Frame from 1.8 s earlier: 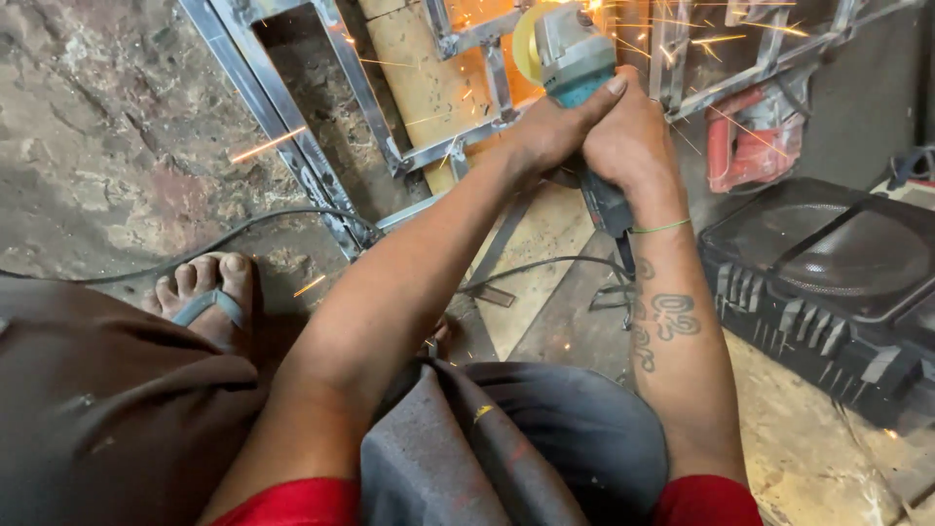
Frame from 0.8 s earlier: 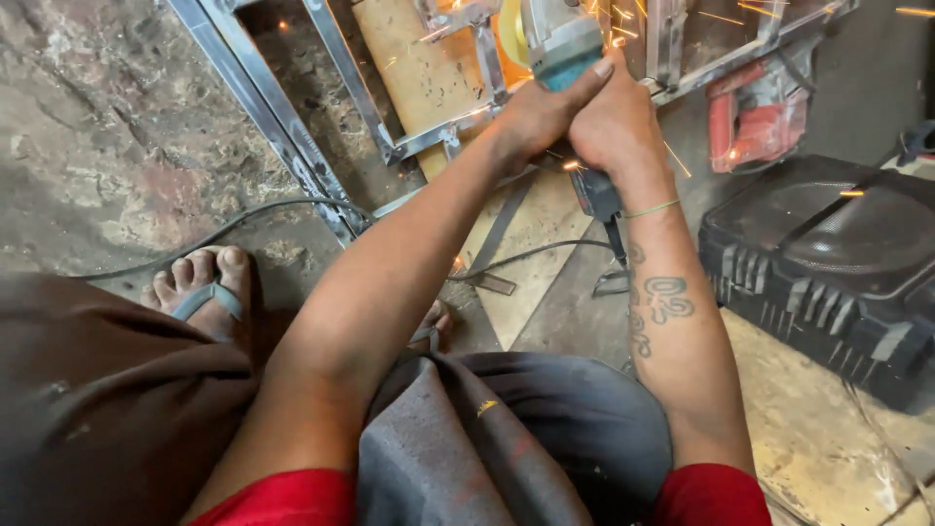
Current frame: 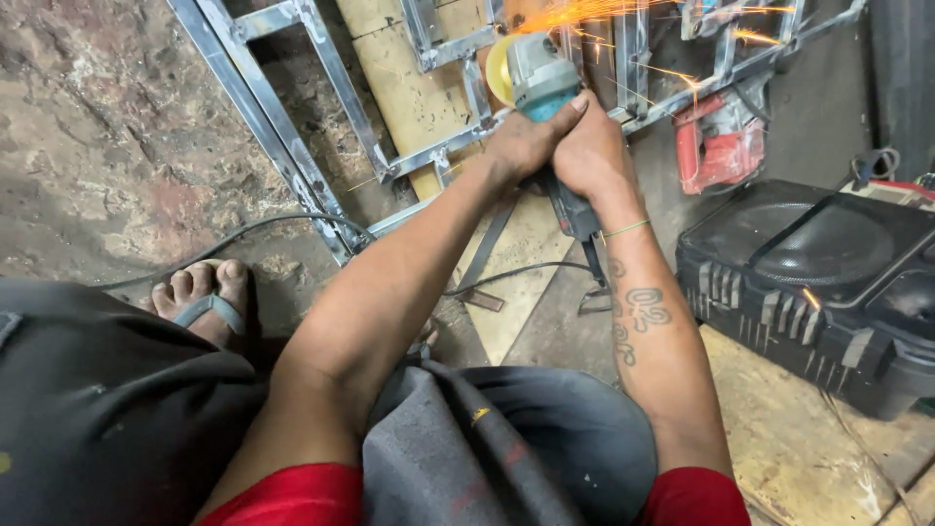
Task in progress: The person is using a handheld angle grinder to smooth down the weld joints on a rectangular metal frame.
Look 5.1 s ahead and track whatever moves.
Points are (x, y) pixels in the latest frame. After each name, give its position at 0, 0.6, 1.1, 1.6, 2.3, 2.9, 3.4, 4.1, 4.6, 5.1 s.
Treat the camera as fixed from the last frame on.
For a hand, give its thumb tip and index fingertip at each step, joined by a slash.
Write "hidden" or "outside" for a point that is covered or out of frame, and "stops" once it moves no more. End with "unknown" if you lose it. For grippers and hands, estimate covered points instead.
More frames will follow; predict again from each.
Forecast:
left hand: (579, 104)/(565, 129) (581, 97)/(568, 128) (585, 94)/(564, 129) (584, 83)/(570, 131) (577, 84)/(573, 121) (576, 84)/(572, 134) (575, 85)/(564, 139) (582, 83)/(567, 144) (578, 90)/(570, 138) (587, 103)/(566, 154)

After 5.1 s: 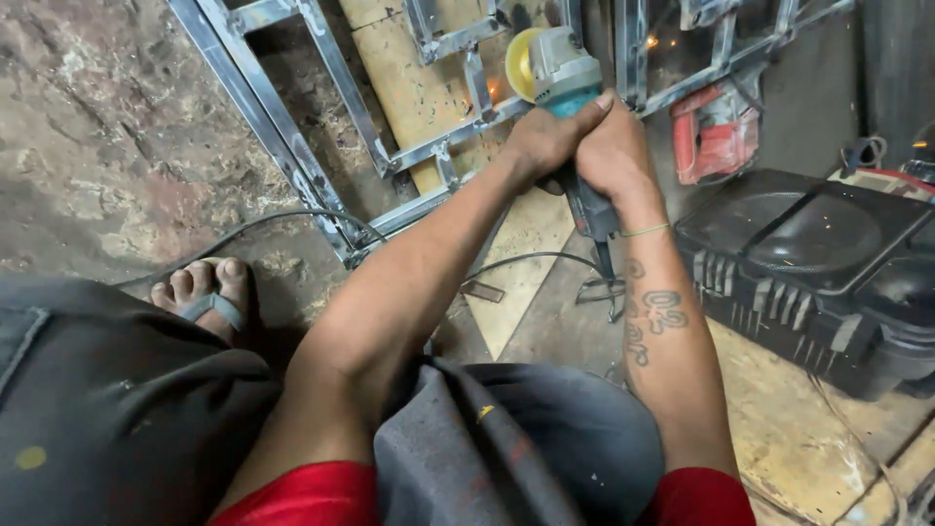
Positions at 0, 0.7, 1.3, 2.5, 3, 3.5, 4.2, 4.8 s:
left hand: (605, 98)/(579, 149) (601, 92)/(576, 143) (603, 91)/(590, 140) (604, 80)/(590, 138) (607, 84)/(595, 136) (602, 81)/(586, 135) (608, 81)/(589, 140) (605, 105)/(596, 139)
right hand: (587, 116)/(588, 120) (567, 112)/(576, 103) (579, 115)/(582, 105) (590, 112)/(593, 101) (594, 114)/(595, 107) (584, 113)/(583, 106) (591, 112)/(596, 106) (590, 126)/(594, 122)

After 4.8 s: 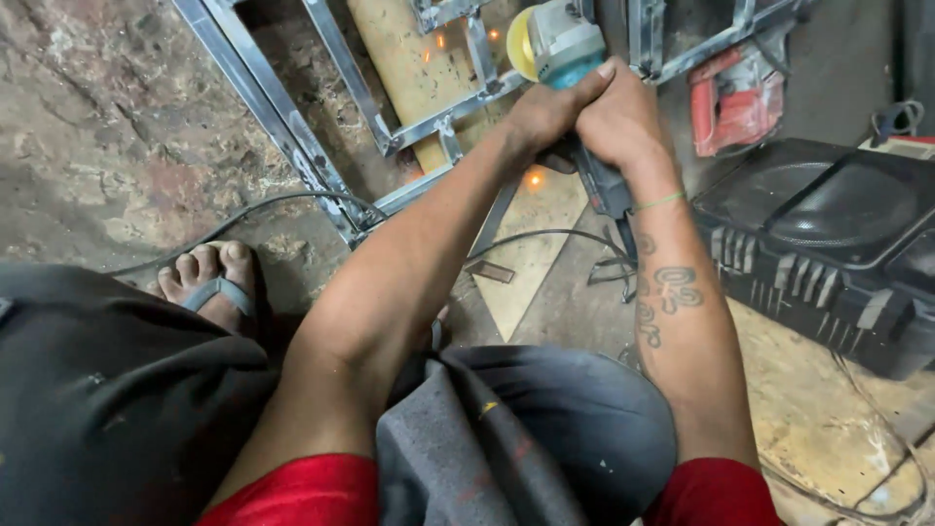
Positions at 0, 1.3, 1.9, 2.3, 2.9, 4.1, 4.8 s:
teal angle grinder with yellow disc: (577, 85) (545, 93) (539, 94) (535, 88) (687, 212) (607, 180) (604, 161)
left hand: (603, 70)/(596, 109) (570, 75)/(576, 99) (566, 74)/(565, 117) (564, 72)/(562, 103) (652, 318)/(623, 269) unknown
right hand: (589, 96)/(593, 92) (553, 104)/(569, 84) (555, 104)/(561, 87) (550, 101)/(559, 84) (686, 207)/(667, 198) (589, 193)/(618, 183) (589, 169)/(637, 157)

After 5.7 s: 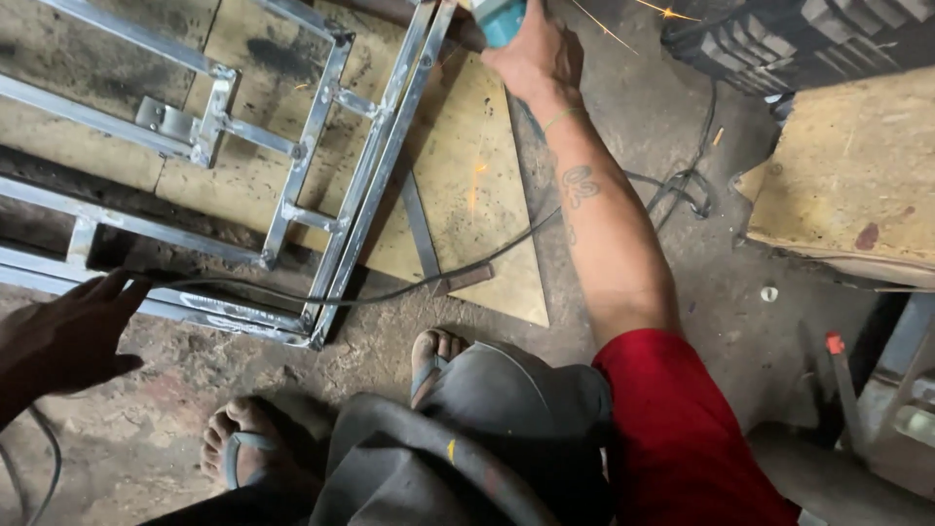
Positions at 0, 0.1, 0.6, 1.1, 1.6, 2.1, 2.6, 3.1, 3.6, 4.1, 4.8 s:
left hand: (127, 368)/(141, 280) (128, 369)/(144, 279) (130, 373)/(140, 281) (134, 380)/(130, 296) (137, 378)/(131, 293) (140, 380)/(137, 288) stops
right hand: (495, 53)/(523, 9) (493, 53)/(521, 6) (494, 50)/(519, 7) (489, 62)/(520, 8) (481, 65)/(521, 4) (486, 56)/outside (482, 54)/(509, 10) (486, 51)/(512, 13) (491, 53)/(518, 22) (490, 58)/(515, 18) (487, 60)/(513, 15)

